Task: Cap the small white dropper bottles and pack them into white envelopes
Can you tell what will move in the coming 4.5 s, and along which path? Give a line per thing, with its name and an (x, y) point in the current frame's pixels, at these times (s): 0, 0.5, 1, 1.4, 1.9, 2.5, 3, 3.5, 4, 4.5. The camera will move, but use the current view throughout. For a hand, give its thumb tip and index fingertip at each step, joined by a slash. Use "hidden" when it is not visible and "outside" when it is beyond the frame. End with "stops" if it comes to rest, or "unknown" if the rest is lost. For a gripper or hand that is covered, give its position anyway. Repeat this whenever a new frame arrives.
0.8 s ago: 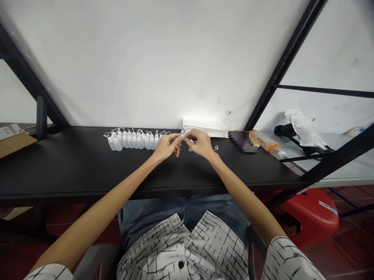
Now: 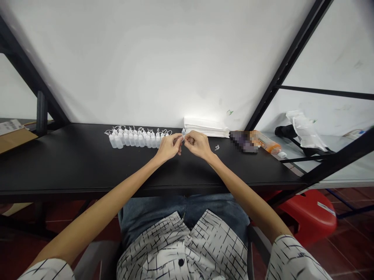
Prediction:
small translucent dropper bottle: (180, 139) (181, 137) (181, 139) (183, 142) (183, 142) (179, 144) (178, 146) (178, 148) (177, 144) (177, 143)
thin white cap tether: hidden hidden hidden hidden hidden (188, 147) (191, 152) (191, 155) (190, 151) hidden
left hand: (183, 138)/(186, 138) (184, 133)/(186, 137) (183, 132)/(183, 138) (184, 138)/(184, 138) (187, 142)/(187, 139) (187, 141)/(180, 150) (190, 148)/(178, 152) (190, 150)/(176, 152) (189, 148)/(177, 150) (189, 147)/(184, 146)
right hand: (186, 140)/(186, 142) (187, 135)/(188, 137) (185, 139)/(184, 137) (185, 142)/(186, 140) (189, 138)/(189, 137) (196, 139)/(193, 138) (198, 141)/(195, 141) (199, 136)/(198, 137) (194, 137)/(195, 138) (186, 144)/(187, 143)

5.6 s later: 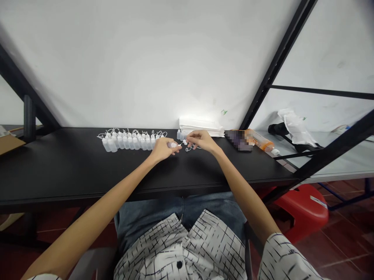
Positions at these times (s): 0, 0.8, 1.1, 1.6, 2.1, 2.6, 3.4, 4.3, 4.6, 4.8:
small translucent dropper bottle: (172, 145) (175, 143) (176, 143) (177, 146) (178, 147) (176, 146) (177, 147) (177, 154) stops
white needle-tip bottle cap: (185, 142) (181, 139) (181, 140) (180, 143) (181, 146) (179, 145) (181, 146) (181, 153) stops
left hand: (183, 147)/(179, 148) (183, 146)/(177, 146) (181, 145)/(177, 148) (184, 146)/(181, 150) (182, 149)/(181, 148) (181, 149)/(180, 150) (181, 149)/(180, 148) (178, 156)/(182, 150) stops
right hand: (187, 139)/(186, 141) (184, 136)/(184, 137) (183, 138)/(183, 140) (180, 143)/(180, 142) (177, 142)/(186, 150) (179, 146)/(180, 146) (178, 142)/(184, 150) (182, 155)/(181, 153) (182, 153)/(180, 153) (183, 151)/(181, 156)

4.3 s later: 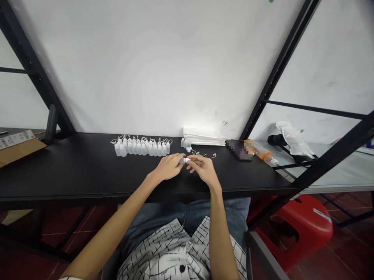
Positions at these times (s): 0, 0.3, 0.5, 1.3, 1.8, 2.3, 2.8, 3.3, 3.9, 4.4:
small translucent dropper bottle: (182, 160) (181, 160) (181, 160) (188, 163) (181, 160) (183, 164) (189, 166) (192, 167) (194, 171) (155, 138)
white needle-tip bottle cap: (186, 159) (186, 159) (185, 159) (193, 162) (187, 160) (190, 165) (194, 166) (198, 166) (200, 171) (158, 133)
left hand: (183, 162)/(186, 157) (181, 162)/(186, 156) (181, 161)/(186, 156) (192, 165)/(193, 162) (185, 161)/(185, 162) (187, 167)/(186, 170) (191, 166)/(192, 169) (196, 169)/(195, 171) (198, 174)/(197, 175) (162, 141)/(159, 135)
right hand: (187, 161)/(186, 159) (187, 159)/(185, 159) (187, 157)/(186, 162) (194, 160)/(192, 163) (188, 156)/(186, 159) (189, 166)/(187, 165) (195, 163)/(195, 175) (200, 165)/(198, 169) (203, 167)/(201, 176) (211, 163)/(200, 171)

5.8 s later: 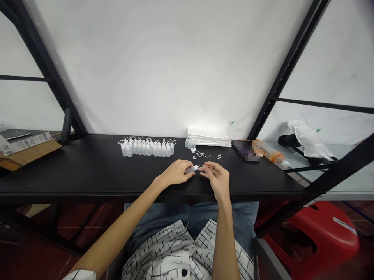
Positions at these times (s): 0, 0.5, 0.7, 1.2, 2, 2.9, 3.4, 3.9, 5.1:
small translucent dropper bottle: (191, 170) (184, 166) (184, 168) (183, 170) (179, 164) (183, 165) stops
white needle-tip bottle cap: (196, 167) (190, 165) (190, 166) (190, 168) (185, 162) (189, 164) stops
thin white cap tether: (200, 167) (195, 166) (195, 167) (197, 169) (191, 163) (193, 165) stops
left hand: (194, 173)/(192, 172) (190, 170)/(189, 168) (188, 171)/(188, 167) (189, 172)/(188, 169) (184, 166)/(183, 165) (187, 167)/(186, 166) (186, 166)/(186, 167) stops
right hand: (204, 166)/(204, 165) (198, 159)/(198, 159) (199, 158)/(199, 157) (208, 172)/(206, 170) (190, 151)/(191, 156) (194, 162)/(196, 162) stops

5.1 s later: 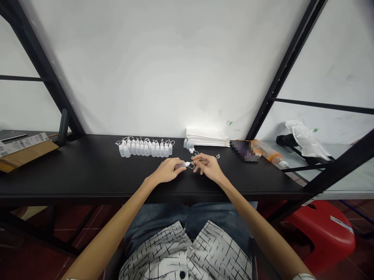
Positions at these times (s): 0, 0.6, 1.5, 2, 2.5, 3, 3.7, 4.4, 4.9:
small translucent dropper bottle: (182, 166) (183, 166) (182, 167) (150, 151) (130, 158) (131, 155) (134, 151) stops
white needle-tip bottle cap: (187, 164) (188, 164) (187, 166) (155, 148) (133, 154) (132, 151) (133, 147) stops
thin white cap tether: (192, 167) (192, 167) (191, 169) (162, 159) (138, 151) hidden hidden hidden hidden
left hand: (186, 167)/(184, 170) (187, 168)/(185, 169) (185, 169)/(185, 170) (160, 153)/(158, 148) (139, 159)/(133, 163) (137, 157)/(132, 159) (138, 157)/(131, 160) (135, 157)/(129, 160) unknown
right hand: (193, 162)/(192, 161) (191, 163)/(193, 165) (191, 164)/(191, 166) (195, 158)/(191, 162) (191, 161)/(190, 169) (191, 162)/(189, 171) (190, 163)/(189, 171) (197, 165)/(195, 171) (194, 169)/(194, 177)

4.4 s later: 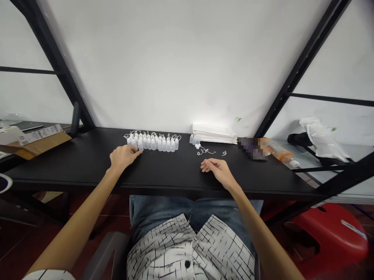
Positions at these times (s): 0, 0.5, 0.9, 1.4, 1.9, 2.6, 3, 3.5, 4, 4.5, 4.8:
small translucent dropper bottle: hidden (198, 139) (198, 139) (198, 139) (200, 140) (192, 155) (185, 155) stops
thin white cap tether: (200, 152) (200, 152) (200, 152) (200, 152) (200, 152) (200, 152) (200, 152) (194, 149) (188, 145) stops
right hand: (204, 161)/(201, 167) (200, 165)/(200, 173) (199, 162)/(199, 170) (203, 138)/(200, 133) (203, 139)/(200, 136) (195, 152)/(195, 152) (207, 151)/(204, 149) (198, 152)/(197, 153) (192, 150)/(192, 151) (189, 154)/(190, 155) (188, 153)/(190, 155)

